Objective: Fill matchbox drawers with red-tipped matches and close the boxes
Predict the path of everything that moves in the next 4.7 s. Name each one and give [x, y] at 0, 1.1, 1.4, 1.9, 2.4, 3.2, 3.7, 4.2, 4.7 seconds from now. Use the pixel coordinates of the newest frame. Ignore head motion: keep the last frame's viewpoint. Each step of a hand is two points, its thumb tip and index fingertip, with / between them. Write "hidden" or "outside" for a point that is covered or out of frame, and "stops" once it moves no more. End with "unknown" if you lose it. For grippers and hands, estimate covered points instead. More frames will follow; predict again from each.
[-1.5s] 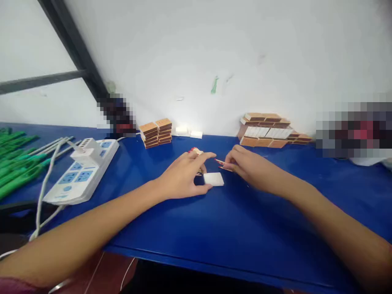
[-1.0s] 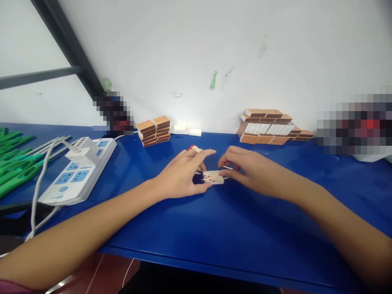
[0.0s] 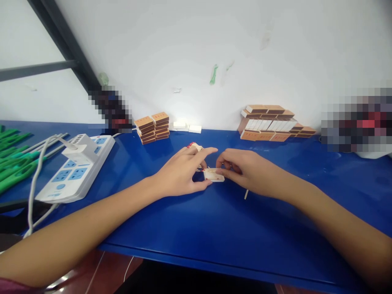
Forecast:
red-tipped match: [246, 194] [246, 194] [246, 194] [246, 194] [246, 194] [230, 169] [214, 164] hidden hidden
right hand: [219, 171]/[222, 172] [220, 172]/[226, 175] [215, 169]/[217, 168] [213, 161]/[216, 167] [236, 174]/[236, 173] [227, 171]/[229, 172] [214, 160]/[218, 162] [222, 156]/[226, 158] [226, 161]/[230, 166]

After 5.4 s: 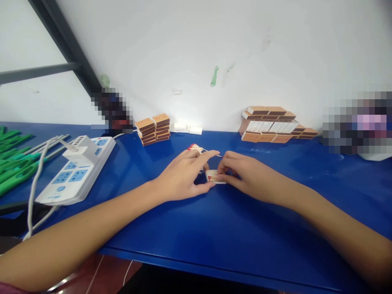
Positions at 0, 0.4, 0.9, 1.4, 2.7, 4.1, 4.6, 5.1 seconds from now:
white matchbox drawer: [216, 177] [217, 178] [216, 178] [218, 178] [216, 168] [215, 170] [198, 138] [198, 139]
red-tipped match: [219, 155] hidden hidden hidden [211, 151] [216, 168] hidden hidden
left hand: [213, 184]/[221, 156] [215, 184]/[222, 155] [214, 184]/[222, 155] [213, 185]/[225, 157] [211, 175]/[214, 148] [213, 175]/[216, 149] [195, 144]/[190, 125] [195, 145]/[191, 126]
right hand: [217, 175]/[222, 179] [214, 174]/[217, 175] [217, 177]/[220, 180] [217, 156]/[219, 158] [212, 152]/[212, 155] [223, 165]/[223, 168] [197, 177]/[191, 174] [192, 174]/[194, 175]

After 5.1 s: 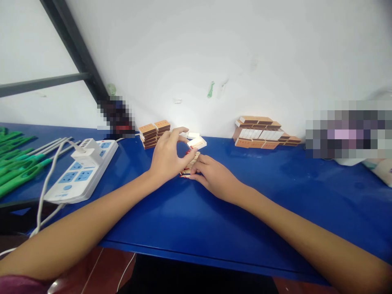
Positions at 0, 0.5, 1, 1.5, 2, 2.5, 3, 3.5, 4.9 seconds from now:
white matchbox drawer: [197, 144] [210, 169] [213, 182] [212, 180] [211, 176] stops
small bunch of red-tipped matches: [189, 175] [203, 172] [216, 169] [221, 166] [212, 175] [211, 178] [211, 177] [211, 178] hidden
red-tipped match: hidden hidden [214, 166] [212, 166] [212, 166] [212, 166] [212, 166] [212, 168] [210, 173]
left hand: [194, 149]/[190, 132] [207, 175]/[211, 153] [209, 188]/[218, 164] [209, 186]/[217, 163] [208, 181]/[216, 158] [209, 183]/[215, 159] [209, 183]/[215, 159] [208, 182]/[216, 159] [208, 180]/[214, 157]
right hand: [191, 176]/[192, 176] [217, 167]/[219, 169] [224, 168]/[227, 170] [228, 163]/[233, 167] [218, 172]/[221, 175] [215, 176]/[216, 181] [215, 174]/[218, 179] [216, 167]/[218, 169] [219, 172]/[218, 176]

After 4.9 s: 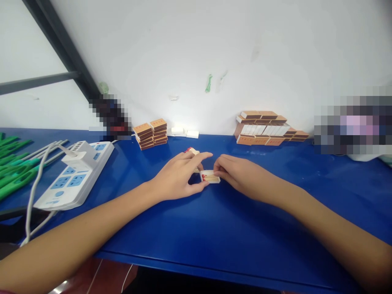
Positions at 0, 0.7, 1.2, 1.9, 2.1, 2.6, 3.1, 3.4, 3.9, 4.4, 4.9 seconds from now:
white matchbox drawer: [210, 176] [192, 145] [185, 137] [201, 159] [194, 148] [192, 147] [194, 148] [195, 150] [196, 153] [197, 156] [206, 168]
red-tipped match: hidden [173, 176] [167, 179] [202, 158] hidden hidden hidden hidden hidden hidden hidden
small bunch of red-tipped matches: hidden hidden hidden hidden hidden [187, 176] [188, 177] [189, 178] [193, 177] [206, 164] [206, 165]
left hand: [208, 182]/[214, 156] [188, 150]/[188, 130] [182, 142]/[179, 123] [197, 164]/[202, 140] [189, 152]/[191, 131] [189, 151]/[190, 131] [191, 153]/[192, 134] [191, 155]/[193, 134] [192, 156]/[194, 136] [193, 160]/[196, 139] [203, 173]/[208, 149]
right hand: [219, 172]/[219, 176] [203, 171]/[202, 172] [168, 177]/[172, 179] [207, 157]/[206, 158] [193, 172]/[193, 170] [191, 178]/[194, 174] [192, 179]/[195, 177] [193, 177]/[195, 178] [198, 176]/[202, 179] [212, 163]/[216, 167] [211, 164]/[213, 168]

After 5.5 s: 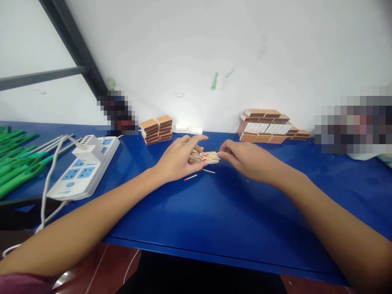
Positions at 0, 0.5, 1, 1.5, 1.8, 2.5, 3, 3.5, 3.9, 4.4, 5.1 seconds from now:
left hand: [206, 164]/[209, 140] [206, 167]/[211, 144] [206, 167]/[214, 146] [207, 167]/[213, 145] [210, 168]/[215, 146] [211, 170]/[216, 146] [208, 168]/[213, 144] stops
right hand: [220, 154]/[223, 156] [217, 163]/[226, 163] [221, 162]/[227, 165] [219, 159]/[221, 161] [216, 162]/[215, 161] [218, 161]/[218, 163] [220, 160]/[222, 163] [219, 159]/[222, 161] [222, 157]/[226, 161] [218, 157]/[221, 158] [217, 157]/[214, 158]

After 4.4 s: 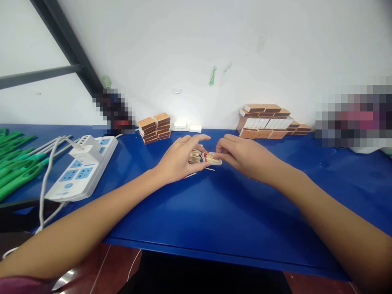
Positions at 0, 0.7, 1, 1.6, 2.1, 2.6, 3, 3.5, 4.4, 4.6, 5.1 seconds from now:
white matchbox drawer: [213, 159] [211, 157] [205, 147] [212, 158] [202, 143] [204, 145] [206, 152] [211, 156] [214, 168] [216, 172] [216, 172]
small bunch of red-tipped matches: [213, 158] [211, 156] [205, 147] hidden hidden hidden hidden hidden hidden hidden hidden
red-tipped match: [209, 169] [209, 169] [206, 168] [211, 156] hidden hidden hidden hidden hidden hidden hidden
red-tipped match: [190, 175] [190, 175] [190, 175] [190, 175] [190, 176] [187, 175] [206, 154] hidden hidden hidden hidden
left hand: [208, 164]/[212, 140] [208, 162]/[210, 139] [202, 152]/[201, 132] [208, 163]/[211, 139] [199, 148]/[196, 128] [200, 150]/[198, 130] [202, 156]/[204, 136] [209, 163]/[210, 139] [211, 173]/[216, 153] [212, 178]/[218, 156] [211, 177]/[217, 157]
right hand: [217, 154]/[221, 155] [216, 154]/[213, 155] [212, 169]/[215, 172] [216, 155]/[216, 156] [195, 179]/[195, 178] [193, 174]/[193, 176] [212, 156]/[213, 158] [212, 155]/[215, 155] [214, 163]/[220, 165] [215, 168]/[226, 168] [218, 168]/[225, 168]

